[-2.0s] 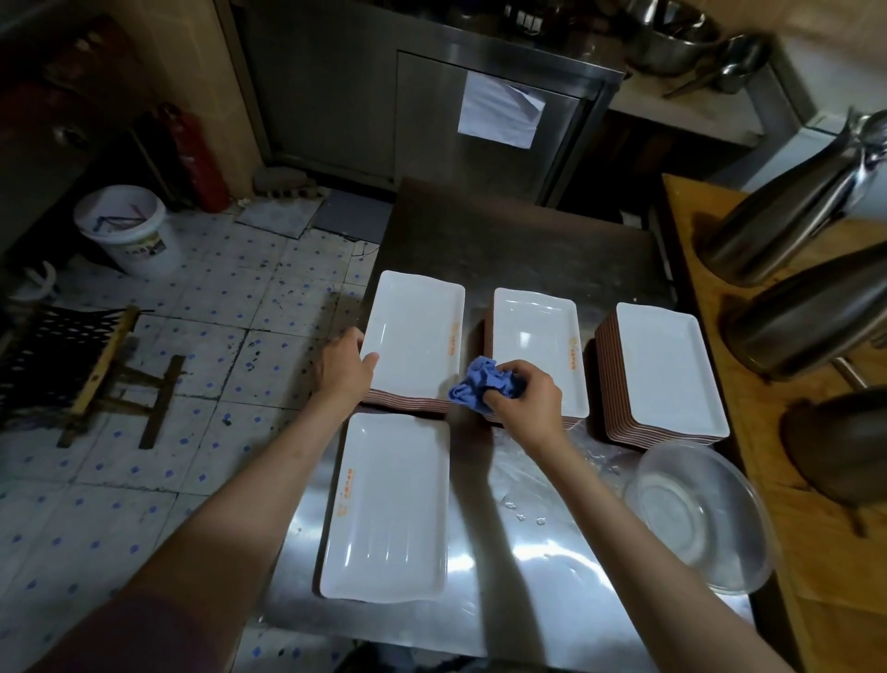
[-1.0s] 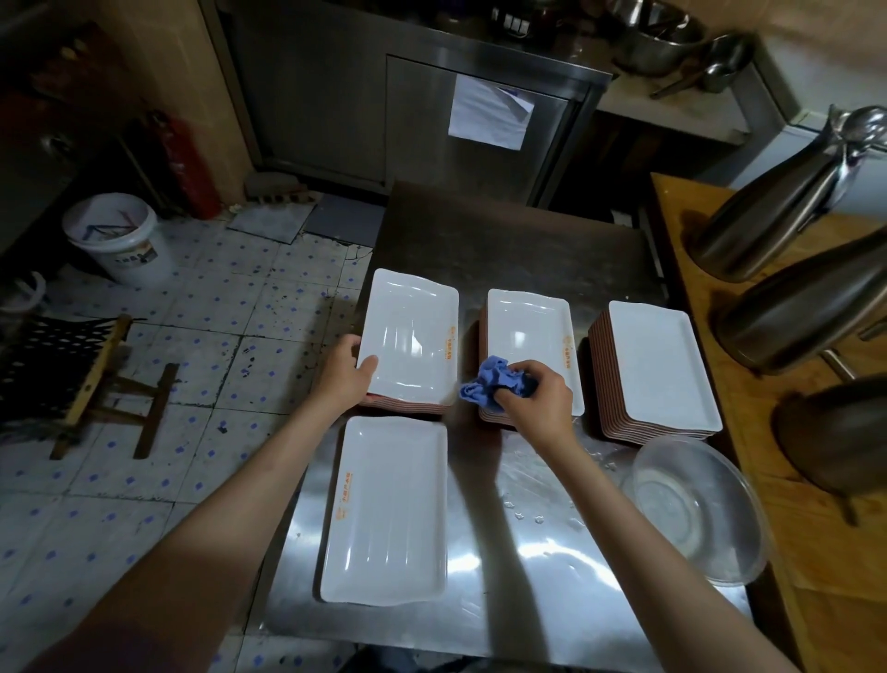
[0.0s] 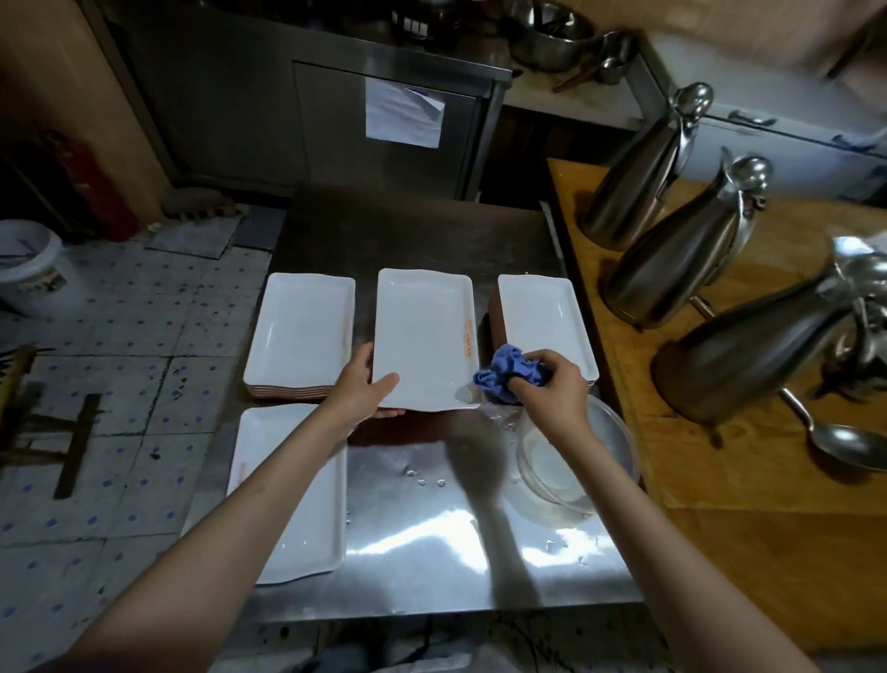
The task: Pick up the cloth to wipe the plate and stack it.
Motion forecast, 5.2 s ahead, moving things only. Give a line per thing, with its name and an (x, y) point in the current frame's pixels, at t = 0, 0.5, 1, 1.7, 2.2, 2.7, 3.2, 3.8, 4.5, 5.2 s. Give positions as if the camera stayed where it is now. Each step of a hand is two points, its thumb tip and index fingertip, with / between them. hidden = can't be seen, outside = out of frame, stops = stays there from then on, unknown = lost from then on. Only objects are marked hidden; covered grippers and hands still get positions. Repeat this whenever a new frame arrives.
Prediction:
blue cloth: (509, 372) (575, 385) (598, 394) (602, 401) (605, 407) (592, 407) (578, 404) (569, 392) (585, 333) (553, 321)
white rectangular plate: (425, 339) (495, 362) (520, 367) (551, 362) (564, 365) (555, 365) (542, 360) (555, 358) (563, 379) (562, 382)
left hand: (396, 374)/(388, 348) (470, 399)/(454, 363) (494, 406)/(479, 367) (511, 400)/(505, 358) (521, 401)/(521, 360) (527, 396)/(511, 366) (515, 398)/(514, 379) (525, 398)/(524, 378) (533, 409)/(531, 384) (532, 411)/(531, 388)
right hand: (513, 379)/(519, 363) (579, 393)/(587, 378) (602, 400)/(609, 381) (606, 407)/(612, 389) (609, 414)/(616, 394) (601, 420)/(601, 391) (586, 399)/(605, 368) (589, 400)/(590, 373) (602, 338)/(606, 310) (576, 322)/(573, 295)

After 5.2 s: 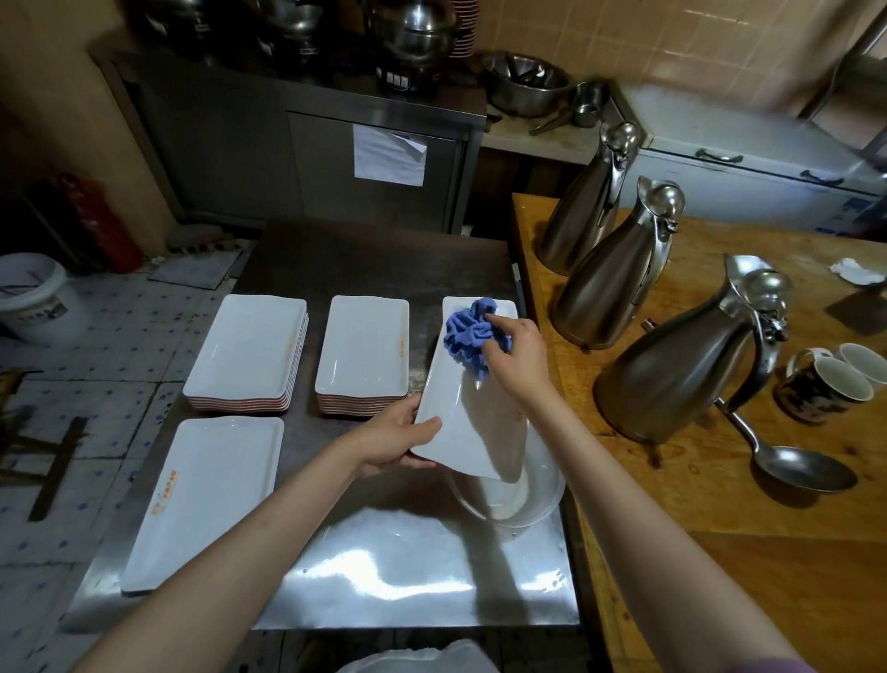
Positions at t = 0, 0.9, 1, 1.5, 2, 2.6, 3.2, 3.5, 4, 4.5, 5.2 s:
blue cloth: (471, 334) (437, 400) (435, 409) (452, 421) (447, 411) (445, 358) (460, 319) (461, 336) (407, 363) (340, 398) (300, 413)
white rectangular plate: (475, 393) (461, 376) (457, 374) (442, 365) (440, 360) (448, 365) (451, 375) (440, 382) (366, 399) (268, 462) (225, 493)
left hand: (443, 420)/(449, 399) (436, 419)/(442, 395) (432, 420)/(439, 398) (420, 416)/(422, 386) (416, 411)/(418, 383) (418, 421)/(420, 390) (422, 432)/(426, 400) (413, 434)/(413, 406) (338, 450)/(335, 415) (236, 518)/(237, 482) (180, 556)/(185, 519)
right hand: (491, 335)/(491, 310) (467, 391)/(442, 382) (467, 399)/(440, 392) (466, 420)/(454, 410) (452, 422)/(459, 392) (460, 367)/(460, 347) (472, 325)/(478, 310) (473, 342)/(476, 330) (413, 370)/(419, 363) (354, 405)/(352, 398) (311, 416)/(311, 407)

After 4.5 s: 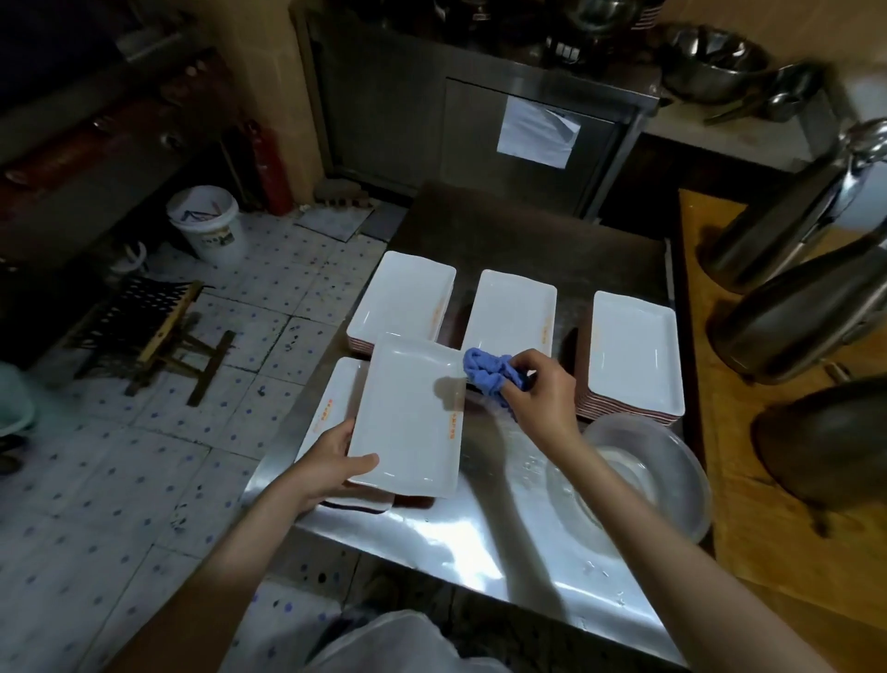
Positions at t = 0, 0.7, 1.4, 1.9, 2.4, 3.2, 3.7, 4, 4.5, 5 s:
blue cloth: (492, 372) (449, 377) (436, 374) (422, 365) (429, 345) (445, 319) (443, 319) (443, 322) (460, 320) (530, 329)
white rectangular plate: (409, 413) (367, 431) (357, 431) stops
white rectangular plate: (403, 298) (403, 298) (403, 298) (403, 298) (403, 298) (402, 302) (395, 298) (381, 291) (392, 287) (449, 305)
left hand: (381, 456)/(384, 425) (331, 475)/(335, 444) (324, 463)/(308, 426) (325, 464)/(306, 426) (359, 390)/(341, 357) (368, 305)/(356, 300) (357, 300)/(350, 298) (345, 296)/(341, 291) (351, 290)/(356, 287) (402, 304)/(406, 304)
right hand: (504, 382)/(505, 375) (459, 382)/(461, 374) (447, 381)/(447, 373) (433, 372)/(434, 365) (437, 352)/(438, 343) (453, 324)/(456, 320) (451, 325)/(455, 319) (452, 327)/(455, 321) (469, 328)/(472, 323) (540, 336)/(546, 333)

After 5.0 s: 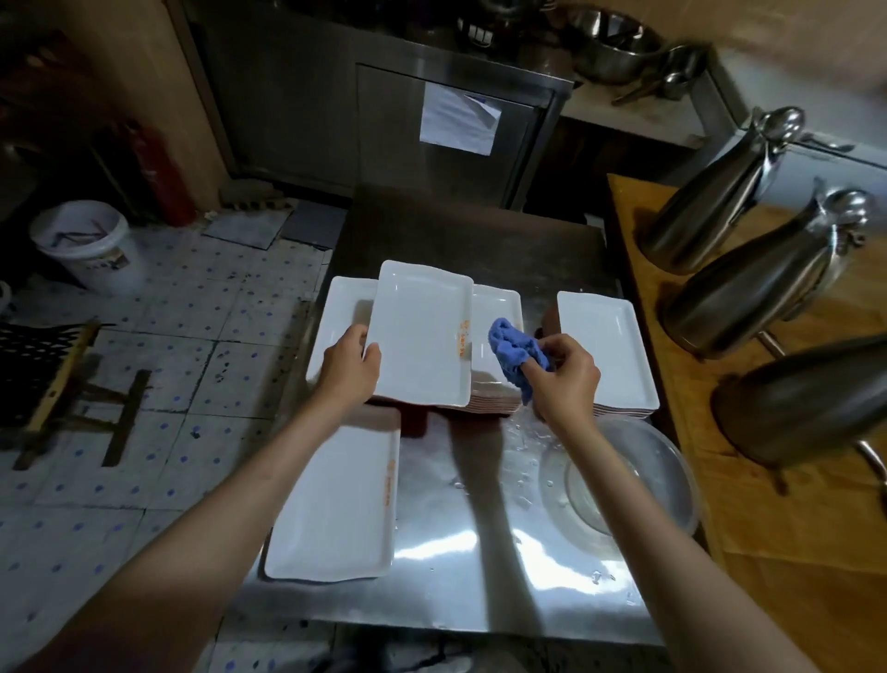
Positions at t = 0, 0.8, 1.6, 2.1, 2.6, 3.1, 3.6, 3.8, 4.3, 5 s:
blue cloth: (514, 351) (653, 401) (690, 426) (688, 427) (693, 431) (691, 432) (641, 449) (647, 449) (657, 427) (684, 363)
white rectangular plate: (421, 333) (557, 392) (589, 400) (616, 396) (644, 397) (648, 402) (612, 388) (600, 385) (626, 388) (646, 413)
left hand: (370, 340)/(373, 337) (512, 405)/(501, 389) (555, 427)/(537, 385) (572, 422)/(566, 378) (587, 420)/(595, 375) (596, 421)/(601, 377) (582, 409)/(560, 375) (573, 406)/(549, 375) (589, 412)/(570, 373) (605, 426)/(594, 390)
right hand: (526, 357)/(532, 353) (663, 407)/(670, 404) (701, 429)/(708, 422) (701, 430)/(708, 424) (702, 435)/(709, 429) (702, 439)/(709, 430) (655, 470)/(651, 446) (651, 467)/(648, 443) (667, 424)/(687, 401) (702, 360)/(719, 354)

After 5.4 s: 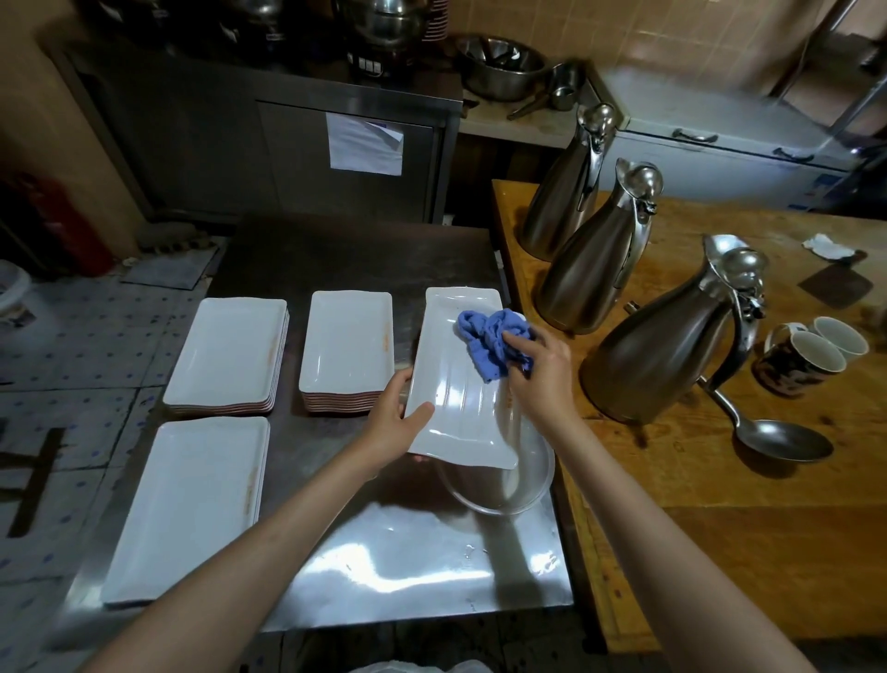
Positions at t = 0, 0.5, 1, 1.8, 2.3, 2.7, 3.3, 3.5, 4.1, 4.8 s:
blue cloth: (492, 339) (482, 333) (444, 373) (449, 421) (443, 412) (461, 399) (451, 405) (441, 407) (464, 379) (465, 371)
white rectangular plate: (462, 382) (478, 394) (470, 388) (454, 365) (450, 362) (446, 368) (443, 362) (435, 358) (440, 364) (443, 366)
left hand: (433, 401)/(423, 368) (446, 406)/(438, 372) (441, 401)/(430, 367) (424, 387)/(410, 358) (420, 388)/(403, 354) (420, 393)/(403, 359) (419, 385)/(400, 358) (413, 380)/(397, 354) (414, 384)/(397, 359) (412, 389)/(396, 358)
right hand: (515, 361)/(509, 332) (509, 338)/(507, 317) (468, 367)/(459, 354) (478, 422)/(463, 420) (441, 432)/(454, 393) (473, 413)/(470, 384) (425, 441)/(452, 377) (437, 447)/(449, 403) (492, 348)/(478, 333) (475, 395)/(481, 371)

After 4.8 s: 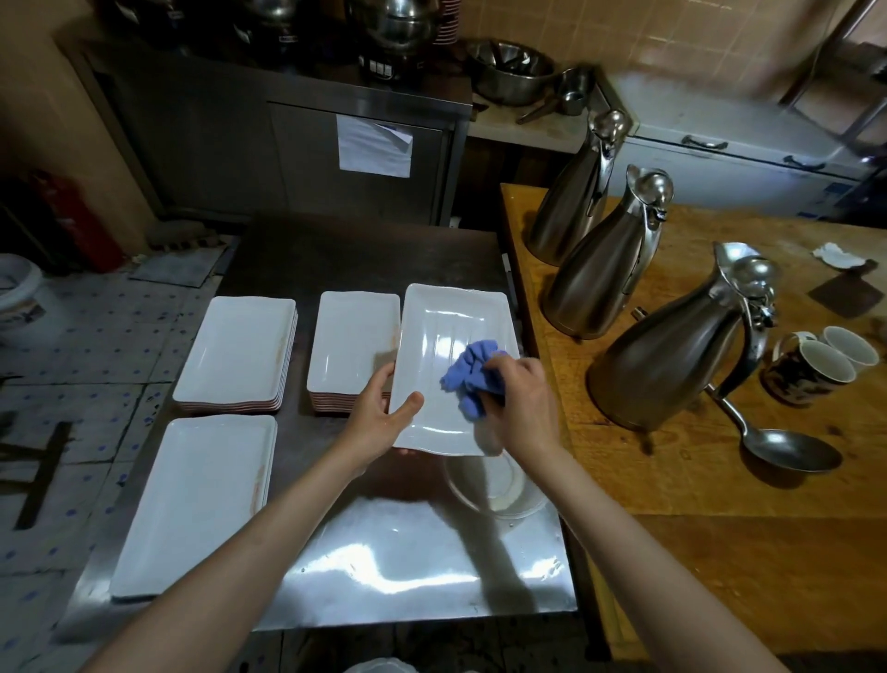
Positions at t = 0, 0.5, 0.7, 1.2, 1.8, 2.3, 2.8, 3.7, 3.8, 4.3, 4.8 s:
blue cloth: (473, 375) (488, 324) (475, 323) (424, 359) (368, 412) (320, 422) (267, 432) (251, 436) (250, 435) (252, 400) (278, 374)
white rectangular plate: (450, 369) (460, 377) (455, 379) (447, 382) (386, 374) (288, 393) (198, 476) (196, 499) stops
left hand: (420, 391)/(404, 360) (427, 395)/(414, 362) (425, 398)/(414, 365) (419, 393)/(408, 371) (358, 388)/(337, 372) (261, 422)/(246, 396) (157, 511)/(147, 484) (164, 519)/(147, 482) (167, 521)/(151, 488) (182, 442)/(163, 423) (202, 370)/(179, 365)
right hand: (482, 398)/(489, 374) (501, 333)/(512, 300) (494, 328)/(498, 306) (445, 351)/(433, 344) (388, 428)/(377, 406) (346, 425)/(335, 409) (288, 439)/(284, 425) (268, 444)/(265, 431) (268, 441)/(263, 429) (267, 405)/(268, 395) (293, 384)/(291, 374)

